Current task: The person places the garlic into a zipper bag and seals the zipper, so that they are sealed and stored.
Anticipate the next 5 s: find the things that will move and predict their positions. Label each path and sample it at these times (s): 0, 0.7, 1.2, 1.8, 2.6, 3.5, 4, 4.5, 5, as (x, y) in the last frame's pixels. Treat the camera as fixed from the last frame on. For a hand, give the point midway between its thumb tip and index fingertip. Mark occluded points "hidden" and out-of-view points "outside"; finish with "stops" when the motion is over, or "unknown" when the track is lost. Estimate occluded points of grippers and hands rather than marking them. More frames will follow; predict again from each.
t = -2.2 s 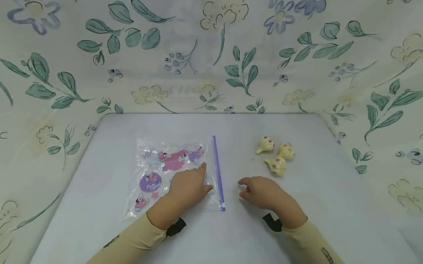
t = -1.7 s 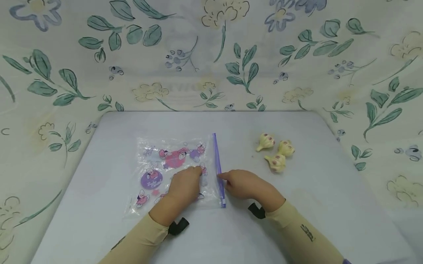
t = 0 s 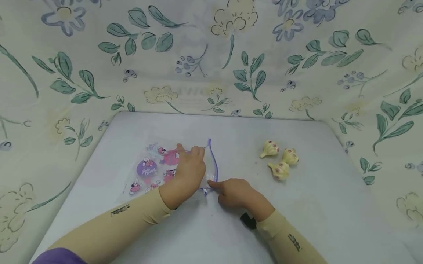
garlic bulb: (280, 171) (280, 171) (280, 171) (280, 171) (279, 169) (251, 175) (223, 177) (216, 177) (211, 175)
left hand: (186, 165) (179, 181) (171, 189) (178, 192) stops
right hand: (204, 187) (205, 186) (207, 186) (208, 185) (268, 170) (240, 174) (212, 177) (204, 177) (199, 175)

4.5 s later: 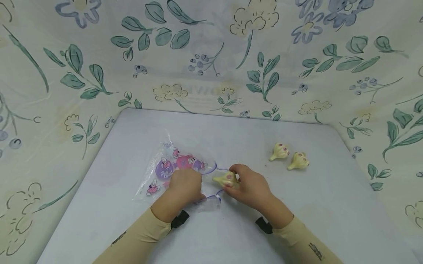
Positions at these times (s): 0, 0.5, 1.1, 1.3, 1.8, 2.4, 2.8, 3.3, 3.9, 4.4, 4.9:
garlic bulb: (228, 180) (223, 178) (218, 174) (215, 173) (212, 168) stops
right hand: (216, 179) (211, 178) (209, 175) (208, 175) (206, 180) (206, 176) (256, 151) (309, 147) (291, 153) stops

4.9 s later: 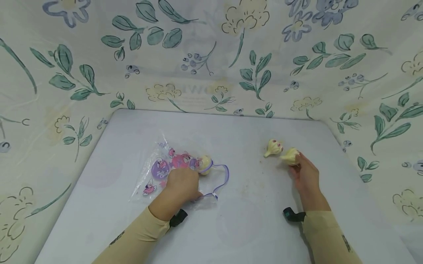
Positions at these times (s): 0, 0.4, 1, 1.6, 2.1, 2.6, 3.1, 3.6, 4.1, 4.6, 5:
garlic bulb: (291, 156) (280, 158) (266, 160) (259, 162) (252, 164) (249, 164) (236, 164) (230, 169) (222, 175) stops
right hand: (285, 152) (274, 154) (261, 157) (253, 158) (246, 160) (243, 160) (232, 161) (224, 165) (215, 170) stops

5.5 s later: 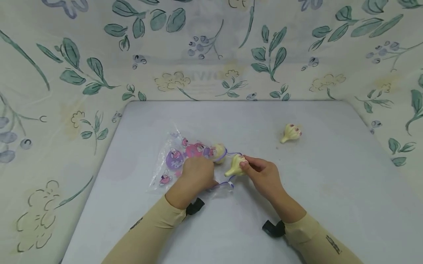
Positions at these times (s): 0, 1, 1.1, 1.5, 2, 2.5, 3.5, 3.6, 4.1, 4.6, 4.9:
garlic bulb: (238, 165) (230, 167) (229, 166) (229, 167) (230, 163) (230, 164) (223, 164) stops
right hand: (230, 160) (224, 167) (225, 167) (225, 176) (220, 173) (225, 167) (220, 168) (221, 168) (231, 168) (285, 128) (301, 127)

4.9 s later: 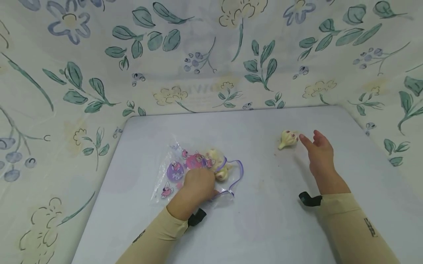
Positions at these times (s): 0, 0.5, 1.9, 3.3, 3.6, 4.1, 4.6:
garlic bulb: (289, 139) (289, 139) (282, 139) (282, 140) (282, 141) (273, 151) (262, 158)
right hand: (296, 132) (286, 138) (277, 130) (276, 136) (275, 137) (264, 147) (256, 152)

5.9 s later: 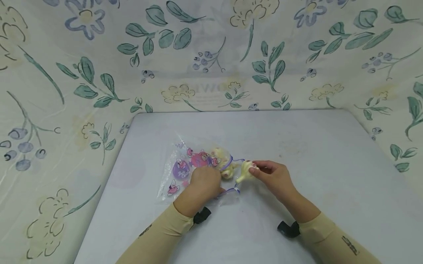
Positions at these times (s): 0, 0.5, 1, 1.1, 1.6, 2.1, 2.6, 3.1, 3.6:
garlic bulb: (247, 170) (242, 172) (236, 172) (236, 172) (235, 176) (231, 180) (233, 179) (237, 176) (237, 176)
right hand: (239, 166) (235, 167) (229, 168) (228, 168) (226, 173) (222, 178) (223, 178) (227, 176) (227, 176)

